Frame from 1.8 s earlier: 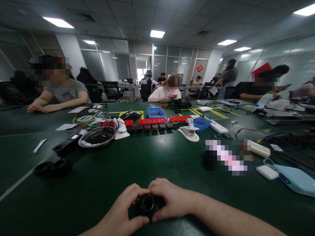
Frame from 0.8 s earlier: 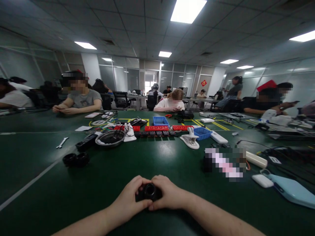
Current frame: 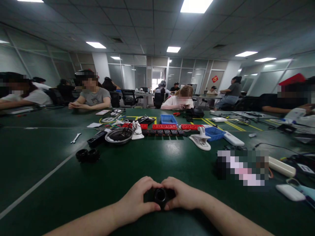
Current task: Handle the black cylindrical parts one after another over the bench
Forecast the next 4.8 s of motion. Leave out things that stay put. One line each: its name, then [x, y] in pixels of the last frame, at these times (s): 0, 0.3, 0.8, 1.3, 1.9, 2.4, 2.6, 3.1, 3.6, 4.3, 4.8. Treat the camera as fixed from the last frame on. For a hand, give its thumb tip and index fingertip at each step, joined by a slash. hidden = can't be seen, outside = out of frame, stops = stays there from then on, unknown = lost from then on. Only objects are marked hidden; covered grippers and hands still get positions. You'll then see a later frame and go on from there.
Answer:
right hand: [165, 211]/[159, 197] [160, 217]/[163, 195] [163, 218]/[157, 197] [163, 218]/[161, 199] [157, 217]/[156, 190] [164, 213]/[161, 199] [164, 213]/[162, 197] [157, 217]/[157, 189] [164, 215]/[158, 198] [161, 221]/[156, 196] [164, 219]/[160, 199]

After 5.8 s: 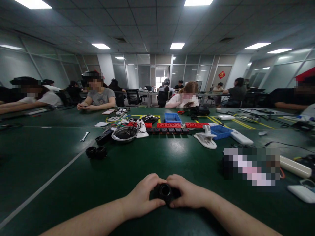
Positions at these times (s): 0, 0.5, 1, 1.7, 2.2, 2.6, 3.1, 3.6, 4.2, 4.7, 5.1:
left hand: [162, 203]/[168, 186] [164, 206]/[163, 189] [162, 203]/[167, 187] [166, 212]/[165, 194] [164, 203]/[169, 186] [164, 202]/[170, 183] [165, 201]/[167, 186] [162, 196]/[168, 181] [163, 194]/[165, 182] [163, 197]/[167, 183] [162, 199]/[168, 184]
right hand: [171, 211]/[165, 194] [163, 214]/[168, 193] [170, 211]/[166, 193] [165, 218]/[168, 195] [167, 214]/[163, 190] [172, 209]/[162, 190] [167, 208]/[167, 191] [169, 206]/[165, 189] [162, 202]/[168, 187] [169, 207]/[165, 189] [169, 203]/[166, 190]

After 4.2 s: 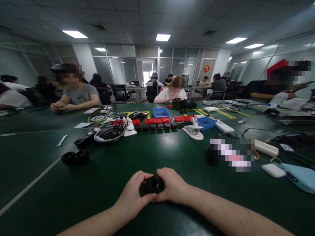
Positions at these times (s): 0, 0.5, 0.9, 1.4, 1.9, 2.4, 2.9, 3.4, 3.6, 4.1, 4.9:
right hand: [152, 201]/[158, 184] [159, 204]/[154, 187] [159, 200]/[156, 188] [151, 205]/[153, 181] [151, 198]/[158, 184] [160, 198]/[154, 186] [150, 205]/[155, 181] [159, 204]/[152, 180] [160, 199]/[153, 184] [151, 198]/[158, 183] [159, 200]/[153, 186]

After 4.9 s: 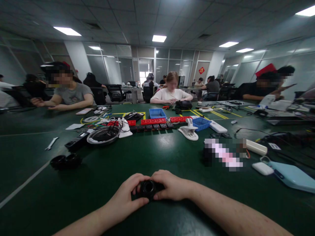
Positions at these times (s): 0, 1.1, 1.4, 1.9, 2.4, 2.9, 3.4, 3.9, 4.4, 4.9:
left hand: [146, 198]/[151, 180] [146, 201]/[153, 183] [148, 204]/[151, 186] [147, 199]/[148, 185] [146, 200]/[151, 185] [146, 201]/[148, 188] [145, 201]/[150, 186] [145, 202]/[152, 185] [147, 199]/[150, 186] [147, 202]/[153, 186]
right hand: [154, 203]/[148, 188] [154, 206]/[146, 189] [154, 207]/[148, 191] [145, 208]/[150, 185] [155, 205]/[149, 191] [148, 209]/[154, 190] [154, 205]/[148, 189] [154, 205]/[150, 190] [145, 212]/[150, 188] [153, 209]/[153, 191]

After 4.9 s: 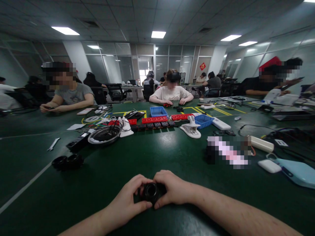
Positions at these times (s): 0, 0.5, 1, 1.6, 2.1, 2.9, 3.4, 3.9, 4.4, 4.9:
black cylindrical pipe fitting: [151, 191] [150, 189] [150, 189] [150, 185] [150, 186] [152, 185] [149, 181] stops
left hand: [149, 203]/[155, 186] [149, 200]/[151, 188] [149, 200]/[153, 184] [149, 199]/[150, 183] [153, 206]/[152, 178] [152, 200]/[150, 181] [150, 194]/[148, 178] [150, 194]/[150, 177] stops
right hand: [156, 209]/[155, 191] [147, 209]/[156, 190] [154, 206]/[151, 190] [149, 206]/[149, 185] [157, 204]/[149, 188] [155, 202]/[154, 185] [153, 200]/[148, 182] [155, 199]/[152, 182] [154, 199]/[149, 183] [150, 195]/[154, 180]

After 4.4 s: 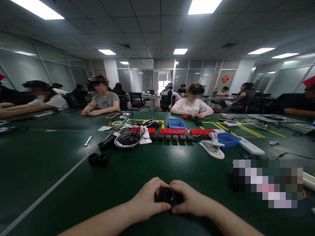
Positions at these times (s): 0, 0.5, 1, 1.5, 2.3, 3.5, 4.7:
black cylindrical pipe fitting: [168, 195] [168, 196] [168, 200] [168, 198] [169, 201] [168, 195] [170, 203]
left hand: [168, 209]/[169, 193] [169, 210]/[167, 194] [169, 217]/[169, 197] [170, 215]/[166, 196] [171, 221]/[168, 198] [168, 210]/[166, 193] [171, 222]/[169, 199]
right hand: [173, 220]/[167, 199] [167, 214]/[172, 198] [174, 222]/[167, 203] [167, 218]/[172, 202] [173, 220]/[170, 201] [178, 217]/[167, 192] [174, 224]/[169, 204]

